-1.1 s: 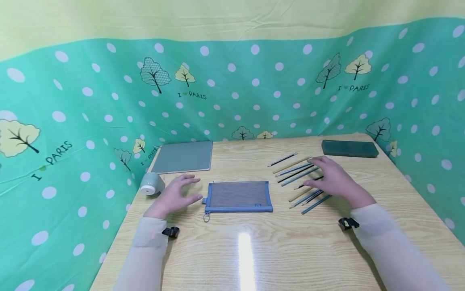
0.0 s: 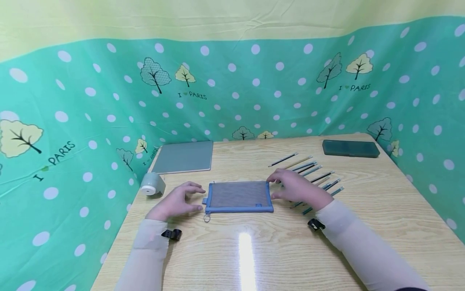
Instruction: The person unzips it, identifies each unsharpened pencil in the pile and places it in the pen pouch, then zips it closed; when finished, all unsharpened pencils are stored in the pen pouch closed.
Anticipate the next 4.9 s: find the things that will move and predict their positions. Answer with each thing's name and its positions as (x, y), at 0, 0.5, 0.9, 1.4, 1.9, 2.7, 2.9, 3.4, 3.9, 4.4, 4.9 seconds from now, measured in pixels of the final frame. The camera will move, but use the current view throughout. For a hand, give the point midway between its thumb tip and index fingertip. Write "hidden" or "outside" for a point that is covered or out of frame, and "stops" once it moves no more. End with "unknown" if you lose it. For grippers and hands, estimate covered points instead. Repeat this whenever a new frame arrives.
blue mesh zipper pen pouch: (240, 196) (240, 196) (239, 197) (239, 196) (238, 191) (238, 182) (237, 180) (235, 181) (236, 175) (242, 177) (244, 177)
left hand: (200, 201) (202, 206) (203, 206) (203, 206) (205, 202) (204, 186) (202, 182) (201, 180) (209, 181) (224, 187) (228, 190)
right hand: (266, 191) (263, 204) (263, 211) (265, 207) (264, 195) (266, 176) (266, 172) (266, 170) (259, 172) (245, 190) (240, 196)

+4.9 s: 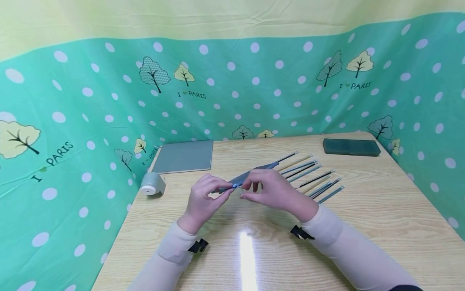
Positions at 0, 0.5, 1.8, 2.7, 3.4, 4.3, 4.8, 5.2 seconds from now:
blue mesh zipper pen pouch: (244, 176) (244, 176) (234, 173) (238, 177) (235, 186) (233, 191) stops
left hand: (228, 190) (228, 188) (197, 180) (206, 190) (208, 209) (207, 217) (208, 218) (213, 209)
right hand: (240, 195) (244, 187) (267, 171) (272, 169) (269, 177) (270, 184) stops

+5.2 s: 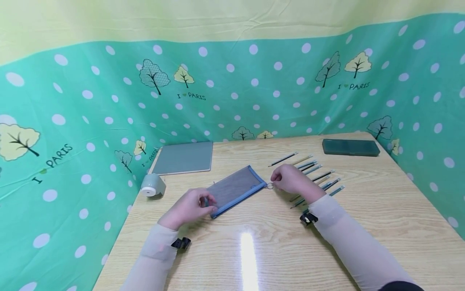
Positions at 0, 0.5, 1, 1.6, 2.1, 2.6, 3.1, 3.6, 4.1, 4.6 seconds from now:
yellow unsharpened pencil: (294, 163) (294, 163) (294, 163) (294, 163) (294, 163) (294, 163) (294, 163) (289, 161) (287, 157) (282, 150)
left hand: (213, 209) (223, 199) (228, 199) (230, 203) (229, 203) (228, 203) (226, 200) (227, 197) (225, 194) (222, 187)
right hand: (271, 184) (278, 177) (293, 164) (302, 158) (298, 158) (297, 161) (297, 161) (297, 162) (297, 158) (291, 153)

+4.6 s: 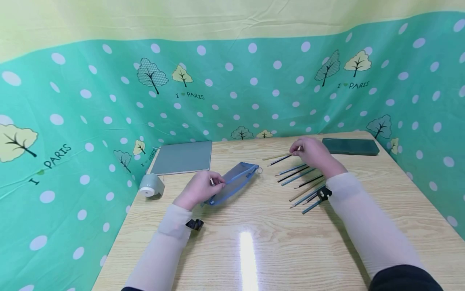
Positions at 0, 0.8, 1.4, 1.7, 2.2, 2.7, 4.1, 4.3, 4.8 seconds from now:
yellow unsharpened pencil: (280, 156) (265, 164) (250, 175) (240, 185) (239, 187) (238, 185) hidden hidden hidden
left hand: (221, 187) (223, 181) (226, 182) (228, 181) (231, 182) (230, 182) (226, 182) stops
right hand: (291, 153) (275, 160) (262, 170) (253, 177) (247, 180) (250, 175) (280, 155) (285, 153) (302, 156)

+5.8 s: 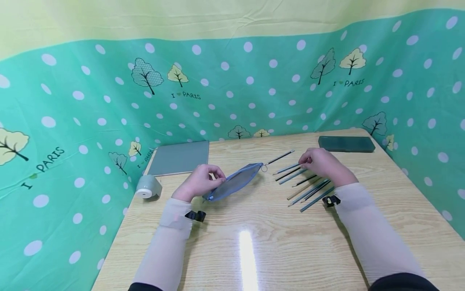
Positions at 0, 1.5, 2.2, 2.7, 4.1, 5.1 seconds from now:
black unsharpened pencil: (293, 171) (292, 171) (289, 167) (281, 162) (263, 172) (242, 183)
right hand: (300, 166) (296, 170) (294, 166) (290, 160) (273, 169) (250, 178)

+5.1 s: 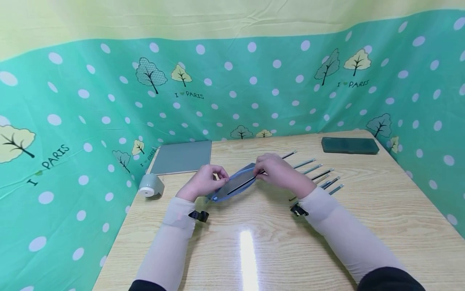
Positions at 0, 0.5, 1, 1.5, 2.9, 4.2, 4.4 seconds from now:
black unsharpened pencil: (245, 184) (238, 187) (237, 186) (242, 187) (241, 175) hidden hidden
right hand: (253, 179) (246, 181) (244, 181) (249, 186) (256, 173) (298, 151) (304, 148)

